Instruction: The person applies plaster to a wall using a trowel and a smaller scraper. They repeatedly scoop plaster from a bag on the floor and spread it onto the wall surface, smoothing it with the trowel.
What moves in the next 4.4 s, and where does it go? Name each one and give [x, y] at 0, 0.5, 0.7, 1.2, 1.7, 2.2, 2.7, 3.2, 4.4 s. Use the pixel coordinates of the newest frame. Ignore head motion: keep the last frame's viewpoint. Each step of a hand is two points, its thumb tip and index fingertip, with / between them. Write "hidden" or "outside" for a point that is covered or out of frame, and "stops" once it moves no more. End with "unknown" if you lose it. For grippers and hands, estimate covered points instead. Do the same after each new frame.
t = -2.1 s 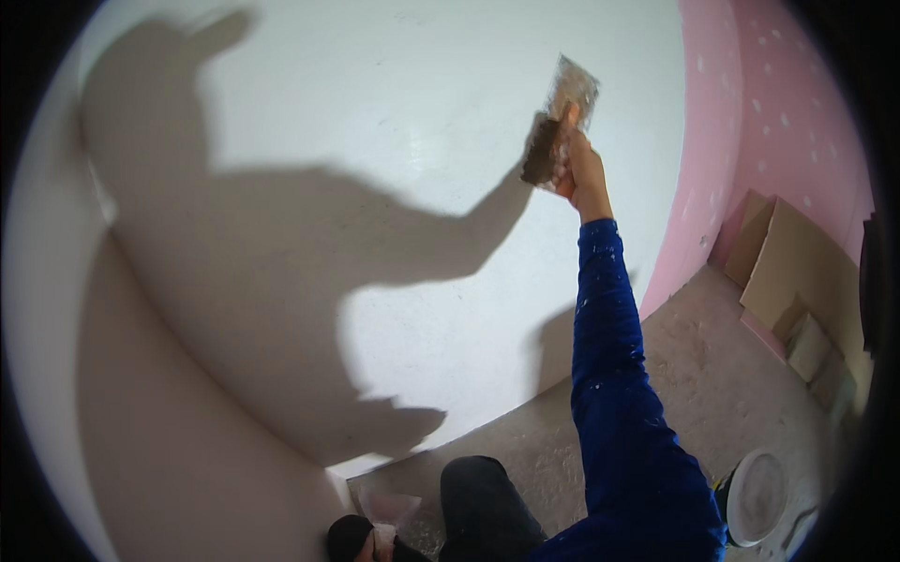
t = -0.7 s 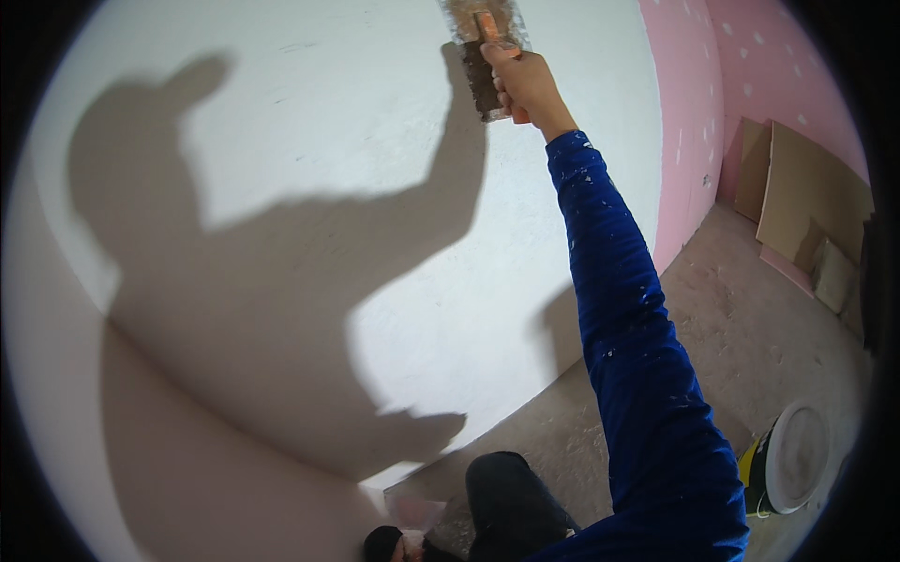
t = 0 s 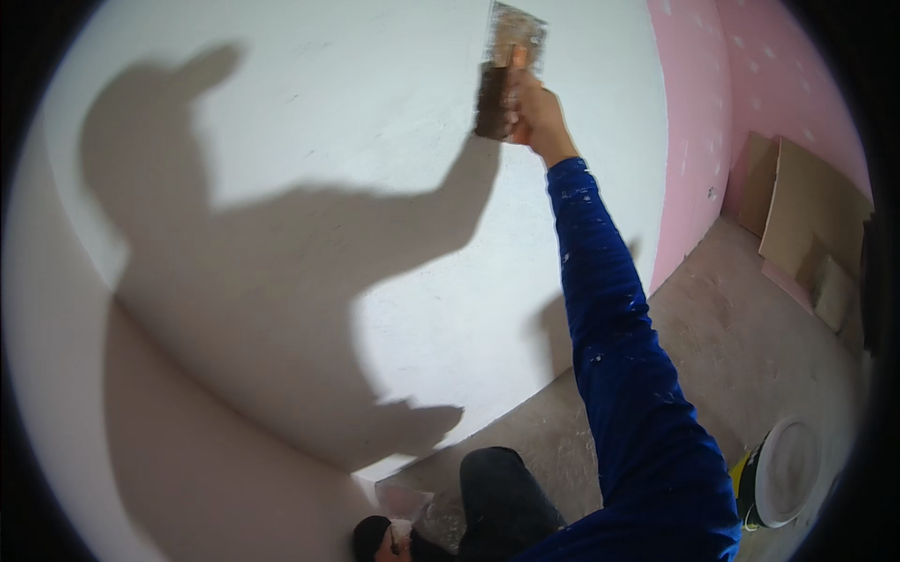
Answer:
rectangular trowel with orange handle: [510, 73] [577, 111] [569, 98] [426, 67] [452, 189] [416, 89] [460, 192] [459, 149] [406, 366]
small putty scraper: [402, 509] [407, 509] [408, 511] [417, 508] [417, 506] [423, 503] [420, 505] [418, 505] [396, 467]
left hand: [404, 539]/[392, 528] [407, 538]/[396, 527] [411, 540]/[400, 528] [417, 539]/[406, 527] [417, 539]/[410, 527] [426, 541]/[417, 526] [426, 540]/[411, 525] [420, 535]/[408, 522] [401, 501]/[390, 486]
right hand: [516, 69]/[511, 91] [597, 114]/[597, 133] [591, 104]/[587, 127] [455, 69]/[485, 84] [492, 205]/[512, 207] [452, 89]/[468, 111] [492, 194]/[519, 185] [491, 155]/[518, 146] [439, 371]/[421, 344]

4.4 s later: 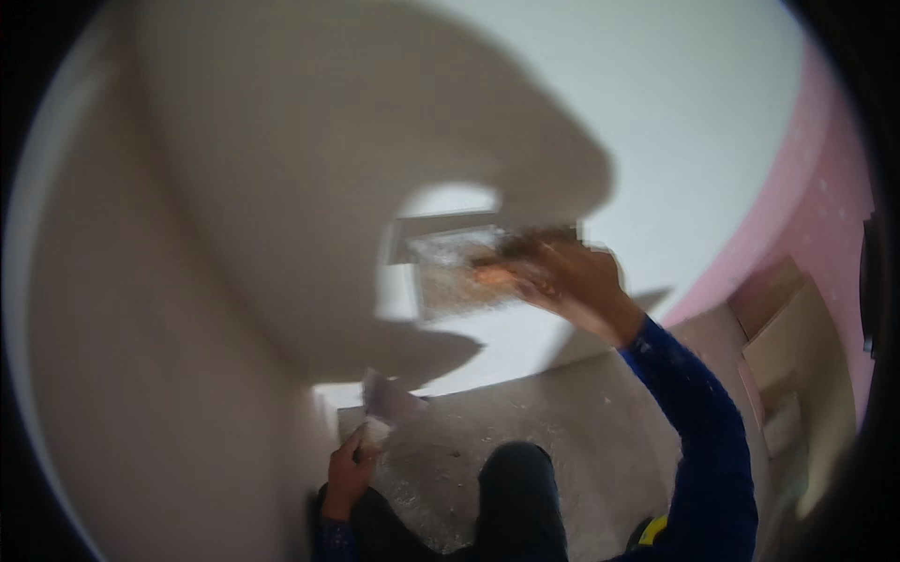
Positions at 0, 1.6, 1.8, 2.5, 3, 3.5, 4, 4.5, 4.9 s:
small putty scraper: [387, 407] outside outside outside outside hidden hidden hidden hidden
left hand: [380, 449]/[370, 429] outside outside outside unknown

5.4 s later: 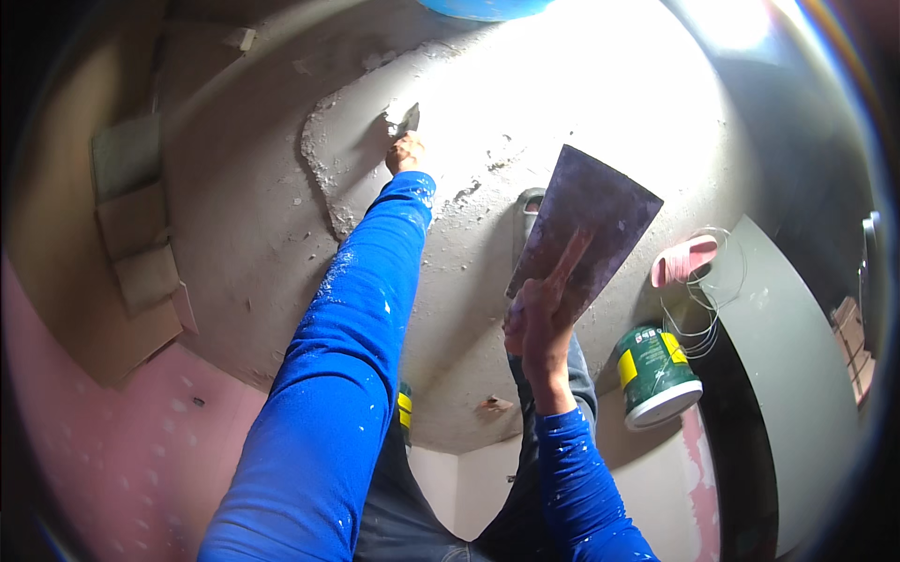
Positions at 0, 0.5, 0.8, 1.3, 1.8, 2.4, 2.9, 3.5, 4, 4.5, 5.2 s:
rectangular trowel with orange handle: [582, 233] [573, 233] [566, 230] [565, 222] [548, 222] [557, 231] [542, 231] [512, 255] [481, 133] [448, 155] [371, 151]
small putty scraper: [408, 121] [405, 186] [375, 123] [379, 136] [388, 181] [402, 91] [389, 197] [330, 222] [353, 226] [343, 222] [364, 246]
left hand: [435, 150]/[420, 147] [418, 221]/[412, 197] [350, 146]/[355, 130] [375, 161]/[371, 149] [375, 218]/[372, 191] [392, 118]/[387, 111] [390, 230]/[390, 211] [319, 261]/[313, 229] [338, 258]/[339, 242] [327, 242]/[332, 226] [349, 267]/[356, 255]
right hand: [531, 282]/[518, 308] [520, 278]/[514, 298] [512, 276]/[503, 295] [516, 267]/[507, 293] [499, 272]/[489, 304] [511, 271]/[502, 303] [496, 276]/[489, 306] [473, 293]/[475, 315] [477, 107]/[492, 109] [457, 154]/[472, 148] [388, 136]/[397, 131]

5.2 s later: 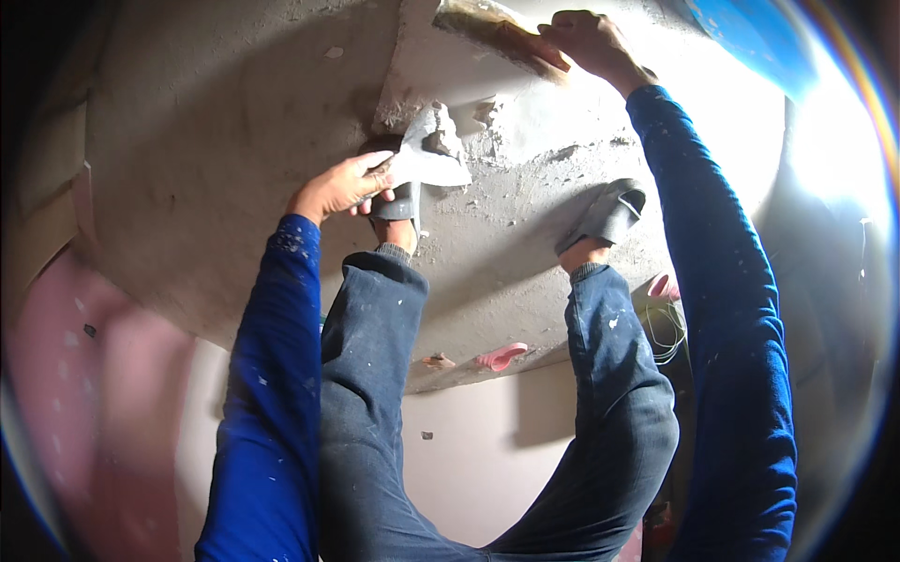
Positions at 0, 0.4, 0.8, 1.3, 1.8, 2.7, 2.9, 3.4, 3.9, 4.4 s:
rectangular trowel with orange handle: [499, 34] [491, 122] [446, 150] [506, 48] [409, 149] hidden hidden hidden hidden hidden
small putty scraper: [425, 152] [436, 160] [417, 170] [417, 144] [364, 155] hidden hidden hidden hidden hidden
left hand: [395, 176]/[398, 159] [415, 183]/[409, 157] [410, 185]/[405, 162] [395, 171]/[396, 160] [351, 169]/[344, 178] unknown
right hand: [545, 33]/[552, 35] [525, 121]/[531, 128] [477, 147]/[483, 151] [536, 43]/[538, 53] [444, 148]/[454, 158] unknown

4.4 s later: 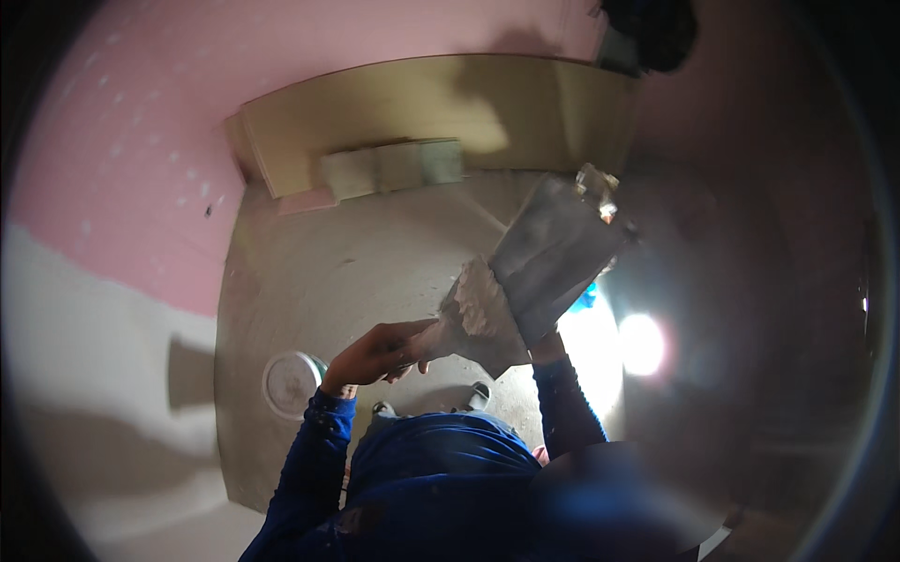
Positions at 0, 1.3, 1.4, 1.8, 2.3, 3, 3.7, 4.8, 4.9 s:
rectangular trowel with orange handle: [548, 263] [120, 410] [123, 437] [79, 452] [104, 425] [119, 452] [113, 451] [96, 436] [97, 435]
small putty scraper: [475, 318] [158, 512] [162, 522] [157, 513] [156, 515] [163, 504] [152, 496] [280, 377] [287, 372]
left hand: [421, 353]/[438, 322] [180, 530]/[177, 528] [181, 534]/[178, 534] [177, 528]/[173, 527] [170, 525]/[170, 524] [183, 506]/[188, 517] [181, 496]/[176, 505] [309, 375]/[301, 384] [311, 371]/[303, 381]
right hand: [524, 278]/[500, 272] [129, 407]/[138, 419] [125, 432]/[137, 446] [101, 460]/[105, 456] [128, 444]/[135, 444] [153, 456]/[160, 449] [152, 462]/[166, 456] [128, 469]/[143, 466] [126, 467]/[140, 464]

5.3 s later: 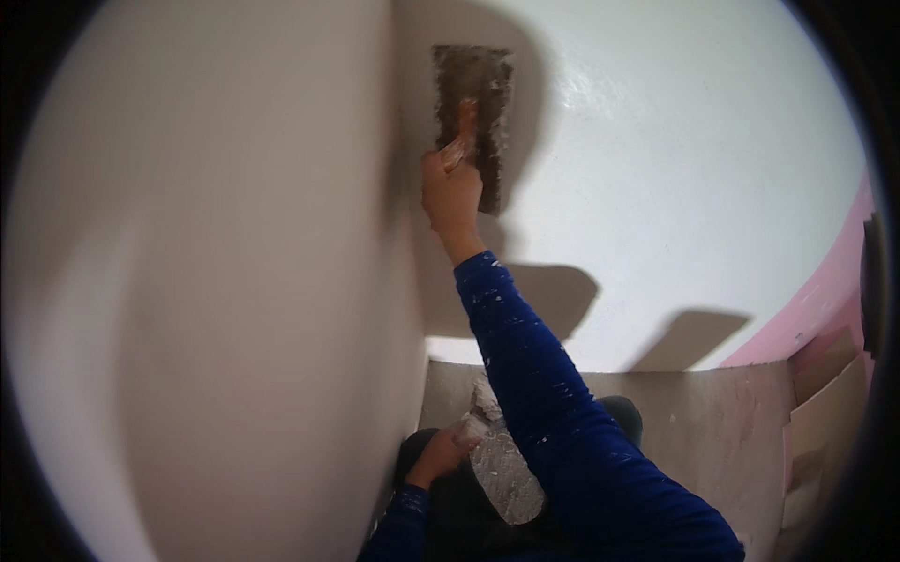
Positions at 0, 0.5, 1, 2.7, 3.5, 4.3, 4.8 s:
rectangular trowel with orange handle: [470, 124] [516, 133] [367, 168] [298, 180] [264, 172] [451, 155] [324, 142]
small putty scraper: [482, 407] [412, 401] [324, 391] [335, 393] [334, 381] [327, 374] [331, 369]
left hand: [482, 441]/[467, 423] [399, 429]/[397, 424] [308, 413]/[311, 408] [321, 414]/[325, 403] [321, 403]/[325, 394] [317, 398]/[320, 396] [320, 392]/[323, 388]
right hand: [435, 152]/[437, 176] [489, 155]/[488, 173] [351, 198]/[353, 211] [288, 202]/[291, 215] [251, 192]/[256, 208] [450, 166]/[448, 182] [314, 163]/[318, 178]

